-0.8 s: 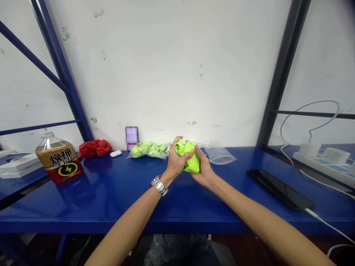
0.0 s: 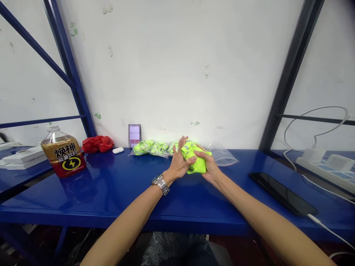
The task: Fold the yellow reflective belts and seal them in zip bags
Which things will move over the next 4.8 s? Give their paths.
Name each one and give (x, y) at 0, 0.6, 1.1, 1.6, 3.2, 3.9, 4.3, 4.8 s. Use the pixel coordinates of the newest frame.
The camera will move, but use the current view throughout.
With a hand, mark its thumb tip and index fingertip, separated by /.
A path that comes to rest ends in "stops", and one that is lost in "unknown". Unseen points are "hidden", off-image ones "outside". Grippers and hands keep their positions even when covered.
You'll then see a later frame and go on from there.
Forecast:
yellow reflective belt: (194, 157) (199, 152) (196, 156) (192, 161) (200, 156) (221, 141) (225, 138) (211, 149)
clear zip bag: (223, 156) (223, 156) (223, 156) (223, 156) (223, 156) (222, 163) (197, 170) (172, 175)
left hand: (196, 157)/(190, 139) (196, 149)/(203, 154) (195, 147)/(194, 146) (191, 151)/(190, 150) (197, 155)/(203, 151) (225, 172)/(223, 171) (210, 190)/(207, 191) (186, 181)/(182, 154)
right hand: (195, 152)/(195, 145) (197, 149)/(201, 140) (192, 155)/(194, 144) (193, 153)/(190, 146) (199, 163)/(194, 151) (218, 142)/(221, 137) (223, 139)/(225, 133) (207, 150)/(208, 144)

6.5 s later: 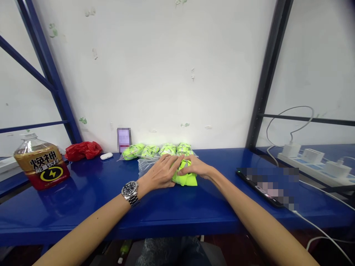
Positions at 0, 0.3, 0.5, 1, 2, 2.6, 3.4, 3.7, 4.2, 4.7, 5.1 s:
yellow reflective belt: (185, 174) (184, 175) (183, 174) (180, 175) (175, 175) (174, 172) (172, 173) (170, 174) (171, 173) (174, 176) (172, 173)
clear zip bag: (153, 167) (154, 168) (153, 168) (152, 170) (150, 171) (166, 172) (167, 173) stops
left hand: (175, 180)/(184, 157) (174, 180)/(185, 158) (174, 182)/(181, 155) (174, 185)/(183, 163) (170, 183)/(180, 161) (173, 189)/(174, 155) (175, 195)/(177, 161) (170, 188)/(174, 160) (173, 185)/(174, 161) (178, 182)/(184, 162) (178, 181)/(178, 160)
right hand: (179, 174)/(175, 167) (175, 167)/(176, 166) (176, 167)/(176, 168) (177, 170)/(178, 172) (174, 178)/(172, 173) (176, 181)/(169, 167) (175, 178)/(171, 166) (174, 172)/(173, 172) (173, 168)/(171, 162) (174, 166)/(176, 168) (175, 164)/(181, 168)

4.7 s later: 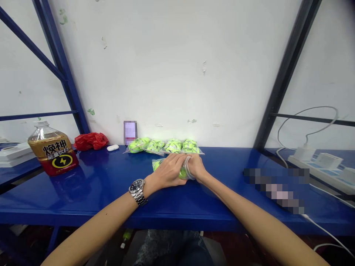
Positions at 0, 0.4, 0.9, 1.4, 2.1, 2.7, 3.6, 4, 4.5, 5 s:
yellow reflective belt: (181, 171) (180, 168) (177, 170) (181, 163) (176, 168) (167, 165) (178, 158) (184, 160) stops
clear zip bag: (175, 168) (177, 168) (176, 169) (179, 163) (176, 168) (175, 168) (178, 155) (184, 157) stops
left hand: (185, 177)/(192, 158) (184, 176)/(186, 156) (189, 178)/(194, 159) (183, 171)/(183, 152) (188, 176)/(191, 160) (190, 176)/(194, 163) (168, 140)/(168, 143) (169, 140)/(169, 142) (169, 141)/(172, 135) (169, 142)/(173, 135)
right hand: (180, 161)/(183, 164) (183, 159)/(188, 164) (183, 163)/(184, 167) (183, 160)/(183, 161) (183, 162)/(189, 166) (187, 163)/(191, 166) (195, 145)/(193, 146) (199, 140)/(199, 143) (202, 141)/(197, 141) (202, 144)/(202, 147)

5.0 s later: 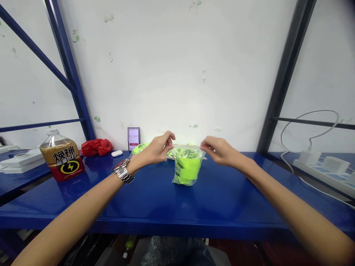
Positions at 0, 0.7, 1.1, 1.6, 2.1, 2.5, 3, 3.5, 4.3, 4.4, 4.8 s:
left hand: (172, 147)/(175, 141) (172, 146)/(174, 148) (173, 147)/(175, 149) (177, 148)/(176, 150) (175, 149)/(175, 150) (176, 149)/(176, 152) (180, 149)/(179, 151) (178, 149)/(176, 152) (181, 152)/(181, 153) stops
right hand: (204, 149)/(204, 152) (206, 148)/(204, 151) (206, 149)/(205, 152) (201, 149)/(199, 151) (203, 149)/(202, 152) (201, 151)/(201, 153) (195, 151)/(196, 153) (195, 150)/(195, 152) (190, 151)/(190, 153) stops

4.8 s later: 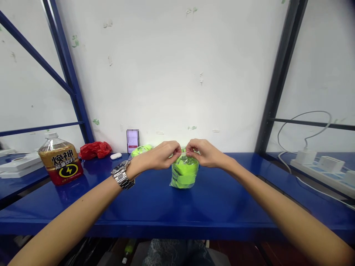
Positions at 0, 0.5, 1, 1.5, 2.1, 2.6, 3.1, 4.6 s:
yellow reflective belt: (184, 171) (184, 171) (182, 171) (181, 171) (179, 171) (177, 172) (172, 179) (217, 149)
clear zip bag: (184, 169) (184, 170) (182, 169) (181, 170) (179, 170) (177, 171) (173, 176) (217, 149)
left hand: (179, 155)/(179, 157) (180, 155)/(180, 157) (179, 153)/(177, 156) (179, 154)/(177, 157) (176, 154)/(176, 157) (170, 155)/(176, 157) (173, 156)/(180, 157) (146, 153)/(143, 154)
right hand: (190, 154)/(190, 156) (189, 154)/(188, 157) (190, 151)/(187, 156) (189, 152)/(186, 156) (188, 153)/(185, 155) (188, 153)/(185, 156) (193, 155)/(188, 159) (222, 143)/(219, 138)

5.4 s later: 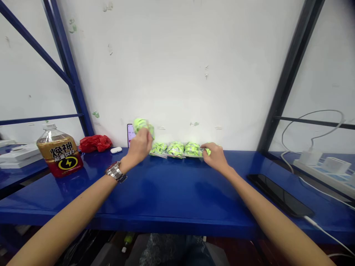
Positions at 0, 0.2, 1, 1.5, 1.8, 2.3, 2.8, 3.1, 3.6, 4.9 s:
yellow reflective belt: (143, 128) (175, 156) (185, 157) (184, 155) (182, 155) (182, 161) (176, 161) (177, 161) (180, 166) (193, 173)
clear zip bag: (143, 129) (175, 158) (185, 158) (184, 156) (182, 156) (182, 164) (178, 161) (179, 161) (180, 166) (136, 160)
left hand: (149, 136)/(149, 135) (175, 174)/(178, 172) (182, 167)/(178, 169) (184, 168)/(185, 171) (184, 170)/(183, 172) (177, 168)/(177, 170) (163, 153)/(165, 158) (167, 153)/(165, 156) (172, 157)/(160, 163) (152, 154)/(153, 152)
right hand: (205, 151)/(200, 150) (198, 159)/(193, 158) (190, 170)/(200, 180) (186, 164)/(186, 173) (187, 166)/(186, 175) (193, 165)/(195, 169) (192, 161)/(195, 162) (192, 160)/(195, 160) (190, 165)/(186, 167) (203, 158)/(206, 159)

